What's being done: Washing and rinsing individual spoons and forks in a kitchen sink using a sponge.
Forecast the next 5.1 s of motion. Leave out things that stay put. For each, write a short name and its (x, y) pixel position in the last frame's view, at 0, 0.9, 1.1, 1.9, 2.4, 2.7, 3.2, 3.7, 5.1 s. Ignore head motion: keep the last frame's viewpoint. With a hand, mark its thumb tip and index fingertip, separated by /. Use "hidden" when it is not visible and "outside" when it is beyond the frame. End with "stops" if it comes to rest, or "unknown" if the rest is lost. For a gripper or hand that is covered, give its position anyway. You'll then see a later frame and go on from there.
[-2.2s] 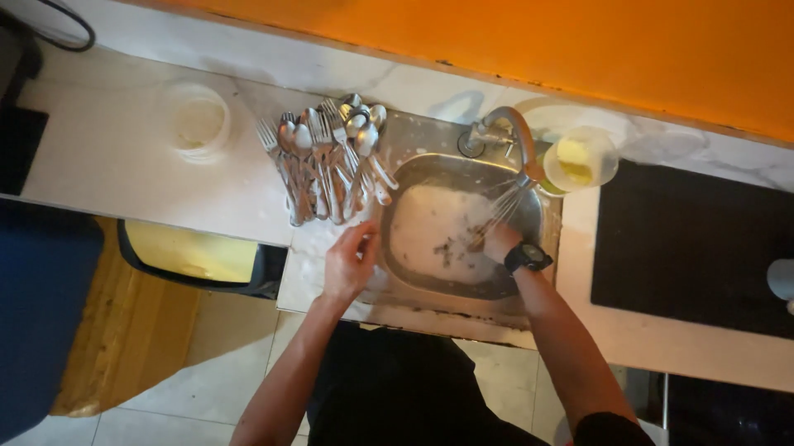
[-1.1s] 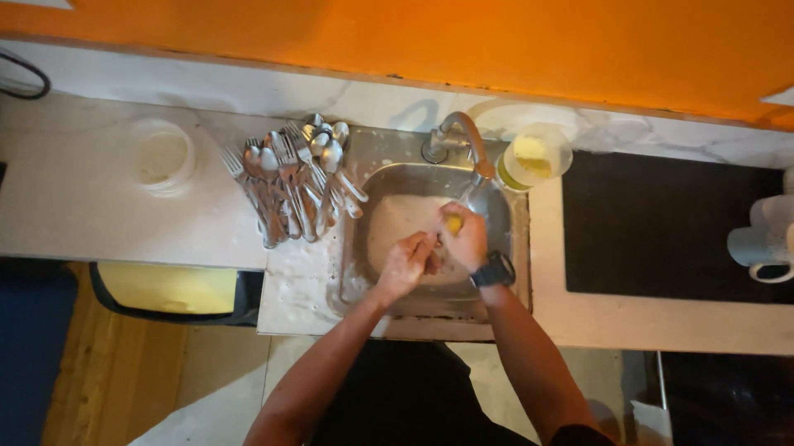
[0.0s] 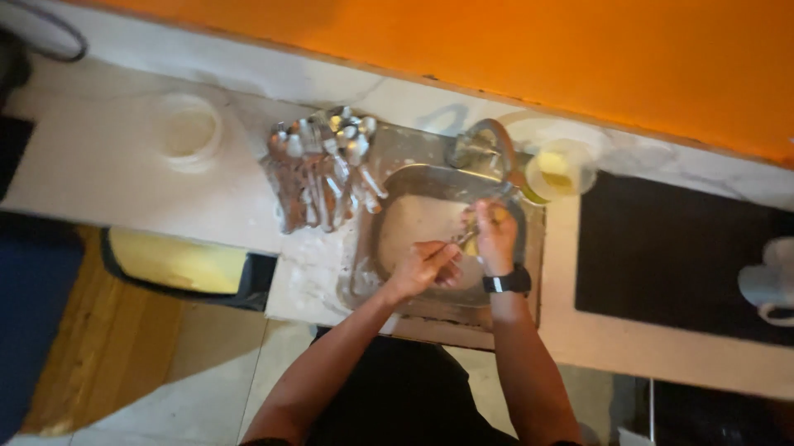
yellow sponge with dark scouring side: (495, 218) (443, 275) (458, 246) (405, 269) (435, 277) (466, 246) (467, 248) (494, 227) (496, 231)
single metal spoon: (459, 240) (346, 175) (292, 158) (286, 164) hidden hidden hidden hidden hidden
left hand: (458, 249)/(462, 261) (365, 187)/(378, 180) (297, 156)/(296, 158) (299, 186)/(274, 169) (406, 290)/(426, 264) (410, 277)/(417, 262) (408, 270)/(407, 261) (444, 232)/(442, 241) (474, 229)/(474, 239)
right hand: (469, 199)/(466, 202) (436, 282)/(442, 277) (449, 245)/(458, 233) (410, 274)/(404, 253) (429, 296)/(435, 275) (452, 255)/(460, 245) (464, 245)/(467, 251) (468, 221)/(470, 222) (475, 224)/(477, 229)

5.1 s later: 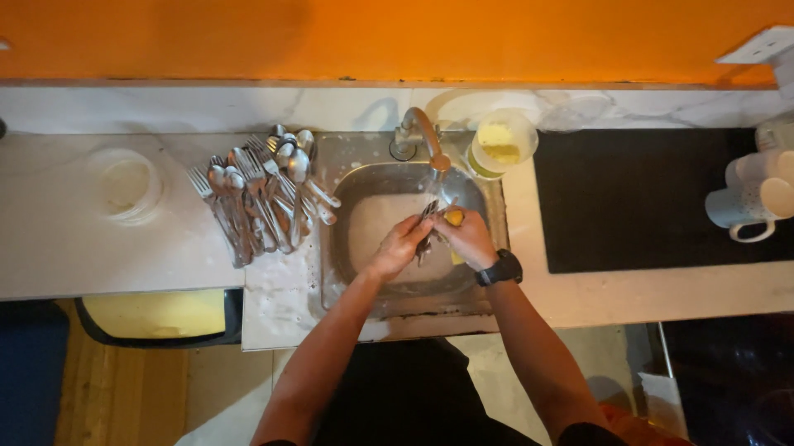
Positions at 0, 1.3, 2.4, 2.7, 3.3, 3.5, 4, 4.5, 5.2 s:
yellow sponge with dark scouring side: (454, 218) (503, 120) (403, 223) (462, 182) (378, 214) (368, 210) (384, 215) (355, 228) (365, 208)
bunch of metal spoons: (426, 228) (412, 214) (402, 217) (400, 217) (339, 237) (328, 233) (348, 221) (355, 243) (359, 237)
left hand: (432, 222)/(435, 230) (419, 219)/(422, 230) (414, 225)/(416, 235) (409, 224)/(408, 240) (343, 229)/(353, 246) (324, 223)/(341, 236) (354, 225)/(364, 247) (356, 244)/(363, 250) (353, 234)/(360, 243)
right hand: (432, 216)/(436, 220) (497, 134)/(506, 110) (410, 205)/(406, 181) (440, 178)/(454, 159) (350, 218)/(360, 199) (339, 214)/(352, 192) (357, 219)/(368, 195) (355, 230)/(334, 202) (344, 226)/(339, 203)

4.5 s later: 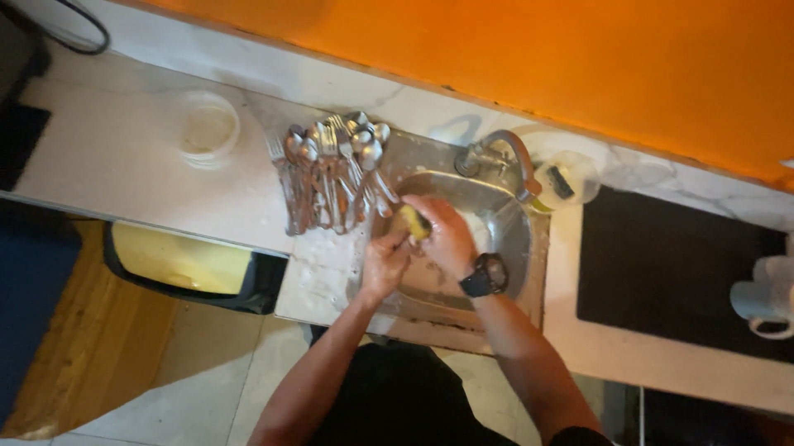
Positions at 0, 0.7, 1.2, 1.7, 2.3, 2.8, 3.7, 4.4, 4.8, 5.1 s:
yellow sponge with dark scouring side: (416, 223) (438, 206) (437, 219) (438, 208) (448, 206) (444, 202) (435, 220) (459, 196) (448, 215) (442, 209)
bunch of metal spoons: (407, 237) (420, 232) (429, 244) (415, 229) (422, 222) (407, 217) (425, 244) (411, 215) (412, 215) (413, 223)
left hand: (408, 239)/(413, 246) (415, 228)/(420, 238) (425, 242)/(418, 257) (412, 233)/(415, 244) (419, 229)/(425, 230) (400, 217)/(411, 218) (418, 236)/(420, 250) (406, 226)/(413, 232) (415, 225)/(412, 238) (414, 228)/(412, 244)
right hand: (413, 225)/(405, 193) (413, 218)/(413, 195) (423, 240)/(415, 217) (417, 223)/(413, 195) (430, 212)/(430, 192) (422, 208)/(433, 178) (426, 227)/(421, 209) (433, 202)/(457, 171) (421, 224)/(431, 197) (421, 207)/(428, 194)

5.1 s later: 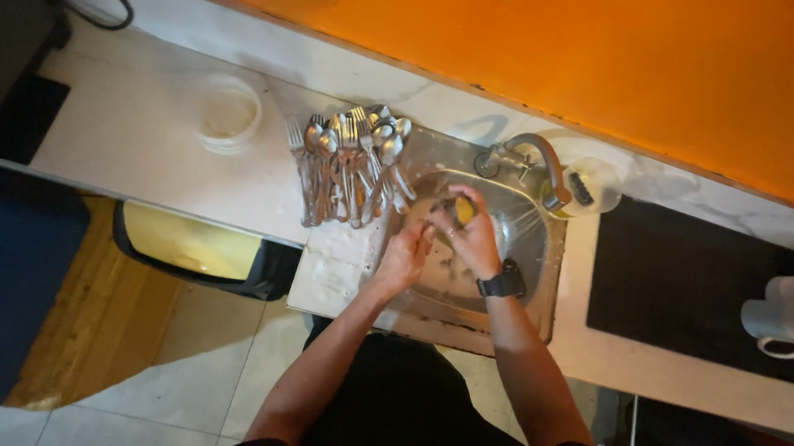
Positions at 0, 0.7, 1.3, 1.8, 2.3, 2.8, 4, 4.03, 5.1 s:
yellow sponge with dark scouring side: (463, 211) (451, 207) (585, 190) (596, 186) stops
bunch of metal spoons: (433, 223) (422, 241) (488, 241) (486, 243) (488, 243) (501, 243) (503, 231) (502, 230) (509, 230)
left hand: (434, 228)/(430, 245) (415, 253)/(417, 257) (487, 246)/(491, 256) (487, 246)/(492, 254) (490, 251)/(494, 257) (500, 258)/(494, 272) (504, 214)/(504, 197) (507, 212)/(506, 194) (512, 215)/(519, 199)
right hand: (443, 209)/(450, 196) (450, 216)/(451, 184) (566, 187)/(582, 169) (523, 175)/(529, 157) (522, 207)/(531, 187) (495, 234)/(498, 213) (497, 239)/(504, 205) (499, 238)/(500, 211) (506, 233)/(502, 242)

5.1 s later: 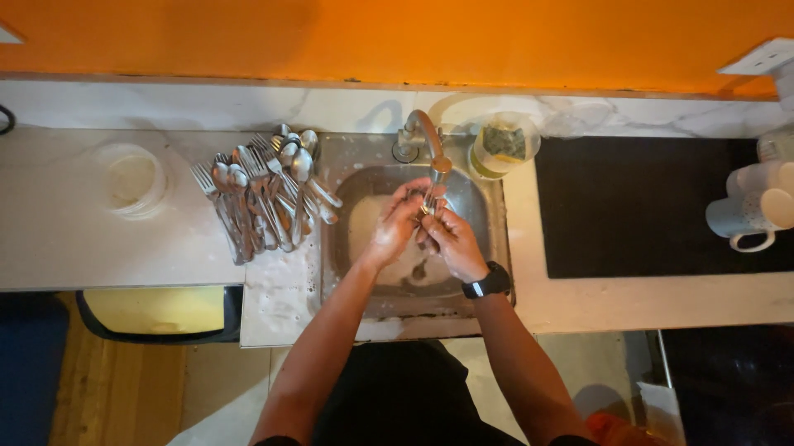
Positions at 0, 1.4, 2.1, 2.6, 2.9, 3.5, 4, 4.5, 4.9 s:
bunch of metal spoons: (428, 212) (426, 202) (426, 196) (427, 203) (422, 198) (441, 206) (438, 200) stops
left hand: (425, 197)/(428, 179) (440, 196)/(437, 180) (440, 220)/(433, 207) (429, 193)/(432, 177) (434, 190)/(429, 177) (432, 192)/(436, 179) (441, 193)/(447, 203) (444, 187)/(442, 161) (435, 179)/(435, 159)
right hand: (425, 216)/(425, 225) (416, 217)/(426, 222) (421, 192)/(416, 203) (430, 204)/(426, 215) (430, 209)/(430, 209) (432, 213)/(429, 207) (434, 210)/(429, 214) (431, 210)/(427, 217) (436, 216)/(434, 216)

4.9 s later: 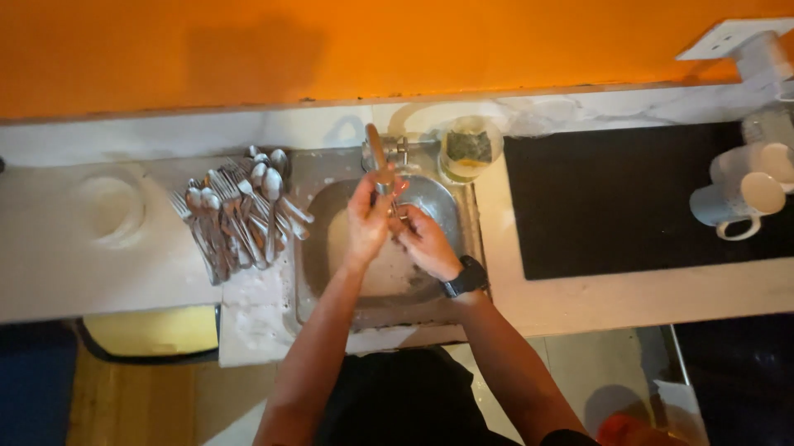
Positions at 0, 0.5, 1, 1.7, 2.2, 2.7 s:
bunch of metal spoons: (393, 209) (397, 215) (387, 222) (389, 220) (379, 250) (383, 276)
left hand: (389, 187)/(388, 168) (408, 203)/(401, 192) (397, 207)/(387, 201) (385, 188)/(383, 181) (366, 214)/(387, 237) (366, 253)/(372, 246)
right hand: (394, 224)/(392, 224) (402, 224)/(401, 221) (396, 227)/(394, 232) (401, 222)/(401, 222) (406, 148)/(403, 137) (390, 293)/(372, 273)

